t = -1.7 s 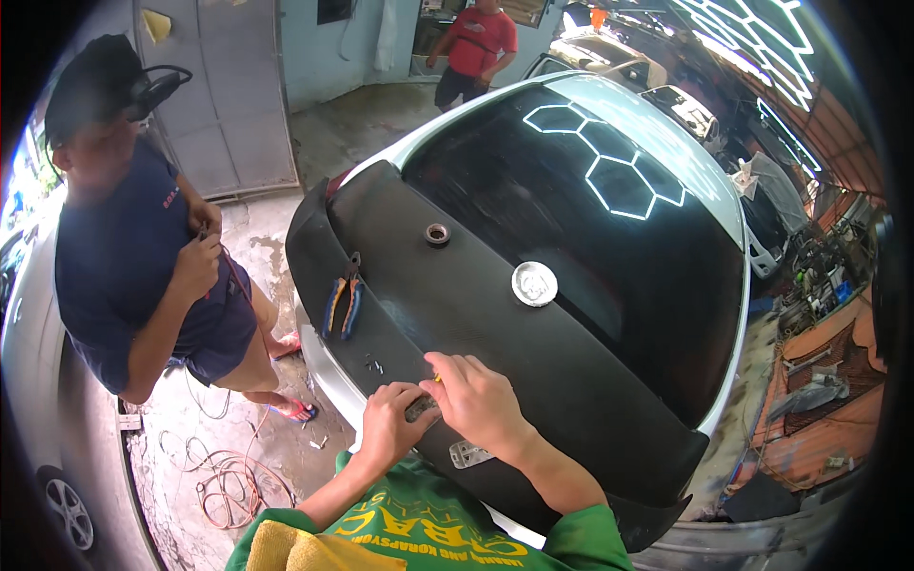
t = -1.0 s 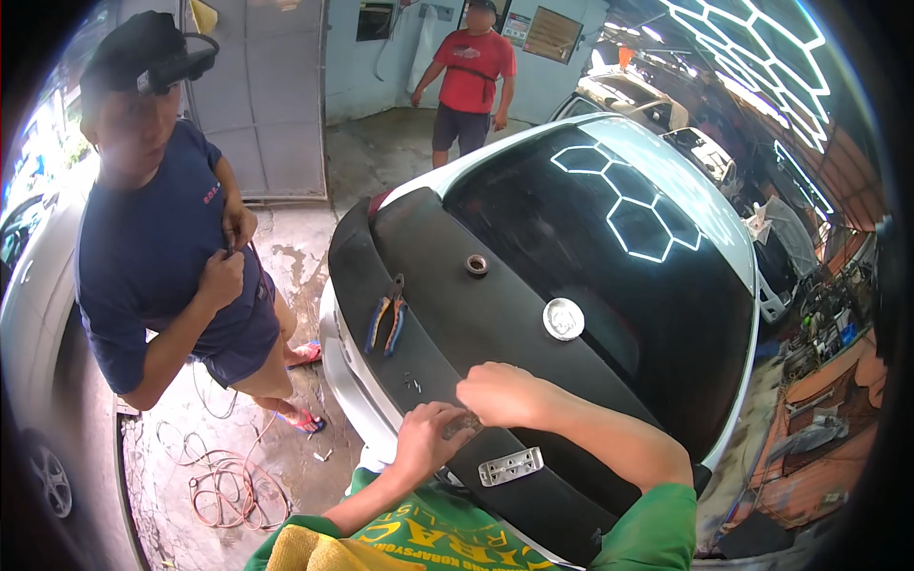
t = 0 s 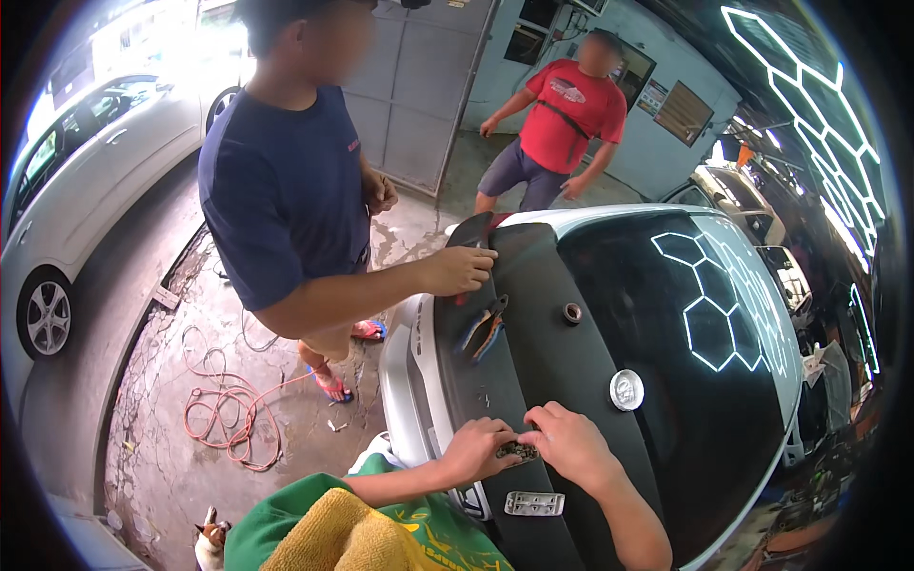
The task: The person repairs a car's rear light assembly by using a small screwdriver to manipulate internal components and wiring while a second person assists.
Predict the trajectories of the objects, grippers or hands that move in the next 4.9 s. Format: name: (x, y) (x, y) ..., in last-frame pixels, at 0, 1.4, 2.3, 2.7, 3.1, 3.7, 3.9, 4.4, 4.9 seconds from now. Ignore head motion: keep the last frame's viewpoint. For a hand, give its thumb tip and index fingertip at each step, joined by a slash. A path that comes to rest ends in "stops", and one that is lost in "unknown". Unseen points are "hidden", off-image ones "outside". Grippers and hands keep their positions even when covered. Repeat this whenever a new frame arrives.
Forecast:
small yellow and black screwdriver: hidden hidden (545, 427) (530, 430) (538, 426) (533, 423) stops
rectangular lamp housing with circuit board: (516, 450) (513, 447) (508, 453) (504, 456) (499, 458) (491, 457) stops
left hand: (513, 460)/(516, 439) (514, 458)/(513, 439) (514, 443)/(518, 434) (514, 443)/(518, 433) (513, 442)/(514, 431) (478, 423)/(478, 413) (470, 424)/(471, 416) (497, 433)/(497, 424) (497, 439)/(500, 428)
right hand: (536, 436)/(534, 425) (537, 447)/(523, 430) (542, 434)/(541, 413) (531, 437)/(524, 416) (537, 429)/(526, 406) (506, 413)/(506, 384) (498, 425)/(498, 396) (520, 431)/(525, 397) (526, 430)/(525, 403)

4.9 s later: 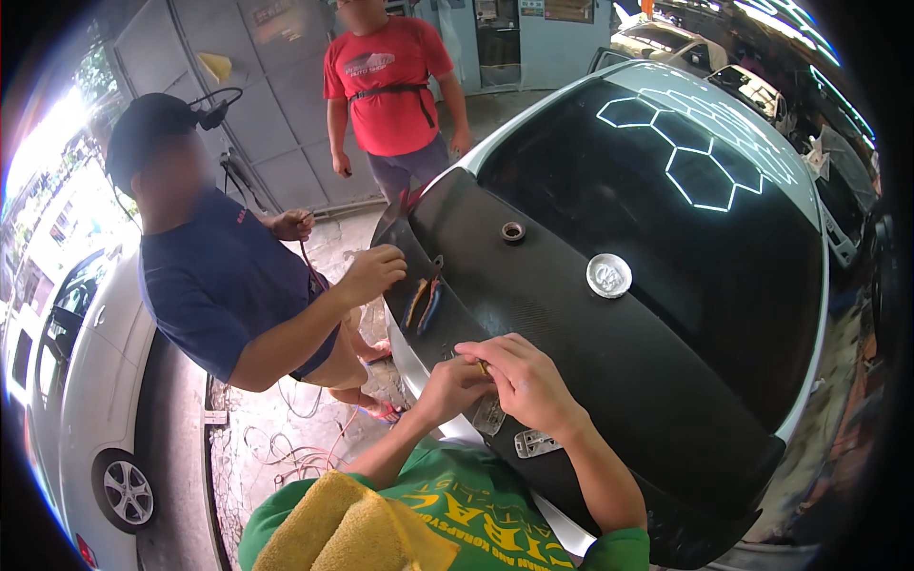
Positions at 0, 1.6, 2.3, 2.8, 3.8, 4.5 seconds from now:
small yellow and black screwdriver: (484, 365) (496, 357) (490, 361) (481, 363) (492, 358) (514, 323)
left hand: (492, 389)/(490, 377) (495, 385)/(492, 370) (493, 381)/(486, 369) (493, 382)/(489, 370) (496, 382)/(492, 371) (484, 370)/(482, 358)
right hand: (490, 369)/(464, 345) (489, 369)/(481, 325) (484, 377)/(482, 340) (484, 372)/(482, 347) (492, 370)/(484, 339) (533, 341)/(518, 320)

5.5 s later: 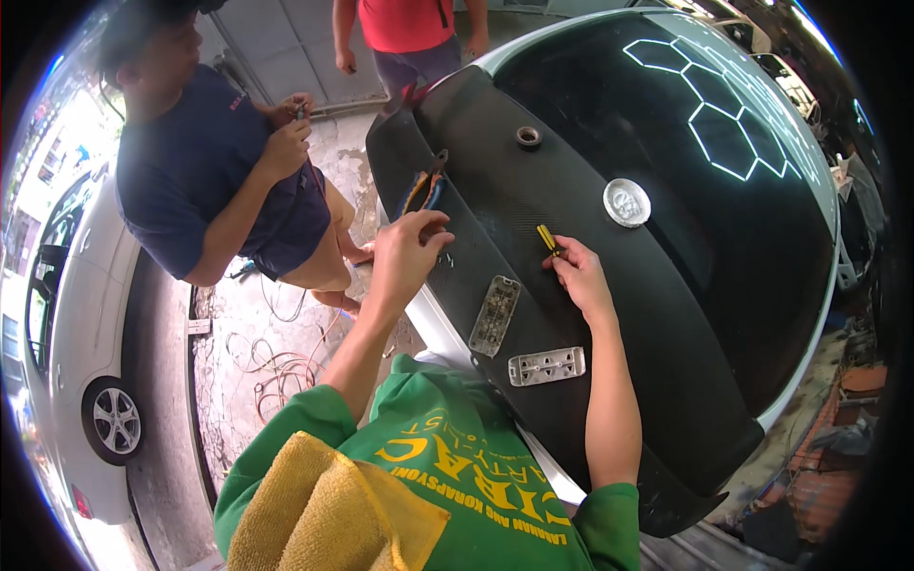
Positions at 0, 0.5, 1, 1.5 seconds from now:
left hand: (444, 235)/(441, 217) (447, 229)/(448, 216) (425, 226)/(426, 212) (443, 243)/(444, 233)

